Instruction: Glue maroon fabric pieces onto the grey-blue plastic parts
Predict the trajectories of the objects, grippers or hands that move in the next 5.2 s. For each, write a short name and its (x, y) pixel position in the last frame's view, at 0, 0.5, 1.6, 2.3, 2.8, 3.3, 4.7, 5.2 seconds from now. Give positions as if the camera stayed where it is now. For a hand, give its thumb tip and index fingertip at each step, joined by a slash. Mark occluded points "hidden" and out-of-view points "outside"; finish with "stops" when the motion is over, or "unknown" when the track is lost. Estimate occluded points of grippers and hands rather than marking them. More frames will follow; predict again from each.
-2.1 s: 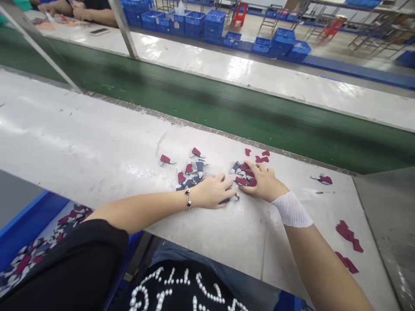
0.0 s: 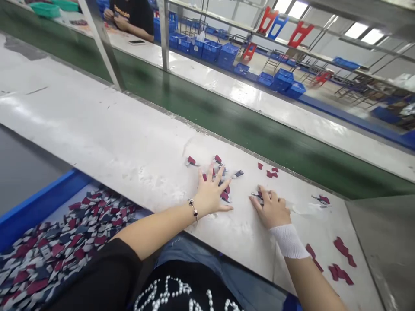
small bunch of maroon and grey-blue parts: (260, 196) (272, 177) (284, 207) (126, 239) hidden hidden hidden hidden
handful of maroon and grey-blue parts: hidden hidden (196, 179) (196, 179) (196, 179) (196, 180) (194, 172) (128, 163)
left hand: (231, 209)/(230, 180) (223, 202)/(218, 181) (250, 192)/(250, 192) (106, 246)/(142, 229) (222, 289)/(229, 266) (225, 212)/(225, 194) (211, 189)/(214, 183) (91, 160)/(100, 156)
right hand: (252, 196)/(260, 188) (266, 177)/(263, 175) (282, 194)/(269, 193) (124, 248)/(132, 238) (173, 194)/(176, 173) (224, 175)/(223, 170) unknown

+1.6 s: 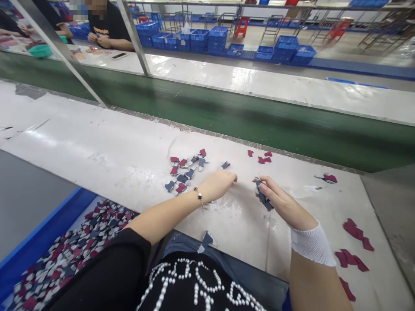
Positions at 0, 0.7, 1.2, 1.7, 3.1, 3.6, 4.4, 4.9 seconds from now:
small bunch of maroon and grey-blue parts: (263, 194) (114, 239) hidden hidden hidden hidden hidden hidden
handful of maroon and grey-blue parts: (182, 175) (182, 175) (182, 175) (182, 178) (177, 171) (118, 172) hidden hidden
left hand: (233, 183)/(235, 182) (98, 247)/(132, 229) (198, 278)/(206, 257) (209, 205)/(208, 188) (189, 186)/(192, 180) (77, 177)/(83, 172) (69, 193)/(76, 188) (108, 197)/(108, 199)
right hand: (258, 182)/(251, 181) (110, 247)/(121, 238) (153, 196)/(156, 176) (210, 169)/(210, 164) unknown

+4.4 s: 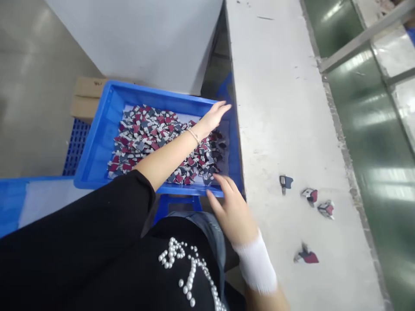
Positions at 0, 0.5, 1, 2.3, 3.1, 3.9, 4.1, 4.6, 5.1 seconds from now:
grey-blue plastic part: (286, 182) (286, 182) (286, 182) (286, 182) hidden (392, 217) (239, 166) hidden hidden
left hand: (230, 105)/(230, 103) (227, 138)/(223, 137) (224, 147)/(225, 146) unknown
right hand: (213, 189)/(216, 175) (299, 261)/(309, 248) (294, 246)/(298, 245) (310, 195)/(320, 192) unknown

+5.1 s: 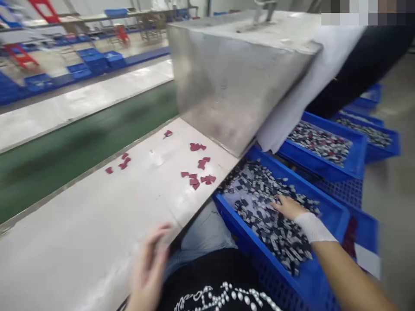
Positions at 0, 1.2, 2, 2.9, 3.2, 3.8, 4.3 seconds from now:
handful of grey-blue plastic parts: hidden hidden hidden (277, 181) (263, 193) (253, 201) (102, 207)
left hand: (194, 247)/(200, 233) (247, 194)/(244, 186) (246, 193)/(243, 186) (253, 184)/(249, 182) (255, 178)/(266, 187) (255, 185)/(263, 186) (108, 194)/(107, 190)

